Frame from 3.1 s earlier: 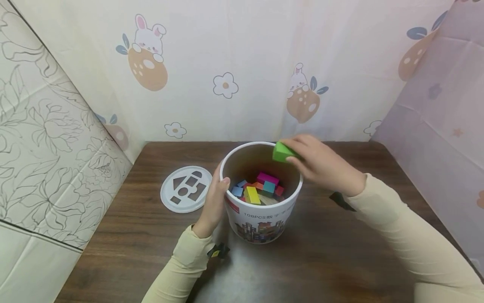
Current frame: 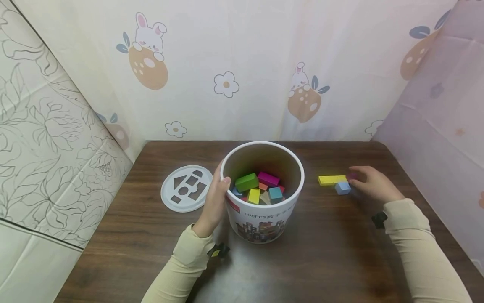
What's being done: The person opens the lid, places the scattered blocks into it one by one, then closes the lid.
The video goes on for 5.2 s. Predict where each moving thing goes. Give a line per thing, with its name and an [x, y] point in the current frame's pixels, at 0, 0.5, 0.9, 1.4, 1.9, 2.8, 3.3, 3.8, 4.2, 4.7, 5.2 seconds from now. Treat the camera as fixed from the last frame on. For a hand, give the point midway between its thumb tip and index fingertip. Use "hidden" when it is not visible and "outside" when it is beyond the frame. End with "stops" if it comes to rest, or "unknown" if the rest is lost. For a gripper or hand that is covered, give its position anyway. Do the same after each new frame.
dark purple block: hidden [354, 178] [355, 177] [359, 167] [345, 151] [279, 155] [253, 170] [252, 178] [262, 187] stops
right hand: [359, 175] [362, 179] [362, 178] [365, 166] [352, 150] [281, 157] [255, 174] [253, 179] [256, 175] [293, 155] [337, 159]

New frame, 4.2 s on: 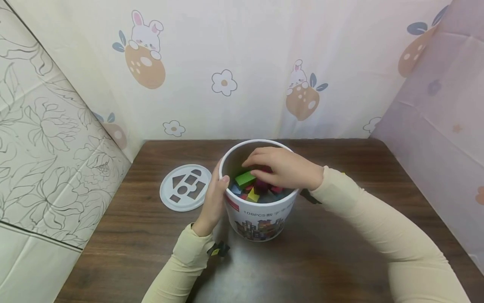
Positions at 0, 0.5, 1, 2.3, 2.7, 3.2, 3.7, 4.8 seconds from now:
light blue cube: [342, 185] [342, 185] [342, 185] [342, 184] [338, 174] [323, 155] [289, 151] [250, 178]
right hand: [255, 174] [291, 153] [335, 157] [348, 183] [346, 174] [333, 155] [298, 152] [256, 179]

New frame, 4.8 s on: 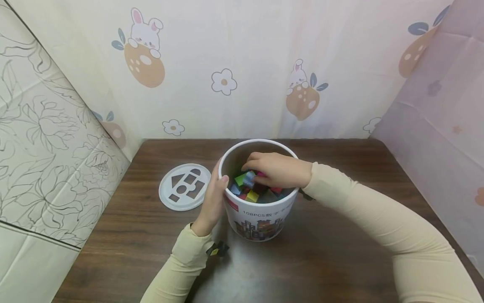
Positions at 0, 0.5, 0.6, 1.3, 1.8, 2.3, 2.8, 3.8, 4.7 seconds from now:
light blue cube: [250, 178] [245, 188] stops
long flat yellow block: [328, 179] [328, 179] [328, 179] [328, 179] [329, 177] [328, 178] [327, 177] [325, 155] [284, 147]
right hand: [256, 179] [264, 166] [276, 157] [331, 156] [330, 173] [332, 180] [334, 178] [331, 156] [289, 151]

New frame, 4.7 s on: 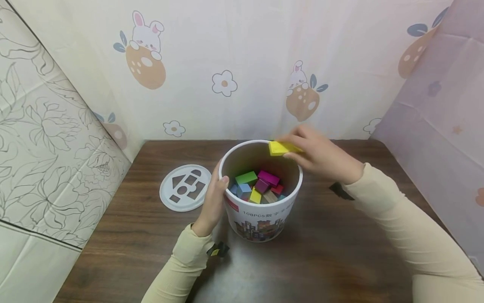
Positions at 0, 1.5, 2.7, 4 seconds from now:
long flat yellow block: [283, 148] [246, 182] [245, 192] [245, 192]
right hand: [289, 151] [253, 187] [261, 170] [298, 156]

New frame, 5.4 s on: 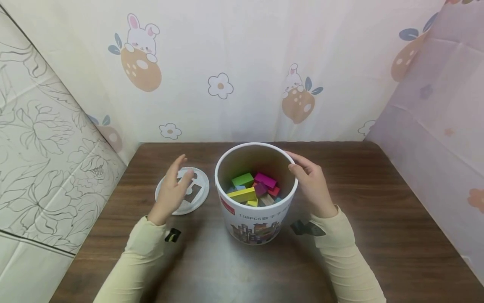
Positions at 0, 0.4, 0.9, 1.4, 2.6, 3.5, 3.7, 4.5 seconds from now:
white shape-sorter lid: [184, 191] [184, 191] [184, 191] [183, 191] [183, 186] [200, 165] [212, 158] [239, 163]
left hand: [194, 163] [170, 161] [162, 176] [164, 185] [162, 170] [189, 161] [197, 165] [243, 197]

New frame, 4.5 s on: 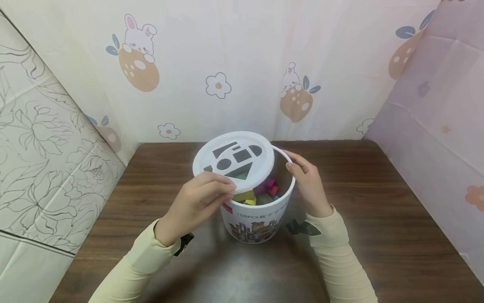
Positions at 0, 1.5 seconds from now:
white shape-sorter lid: [234, 162] [252, 174]
left hand: [239, 196] [263, 211]

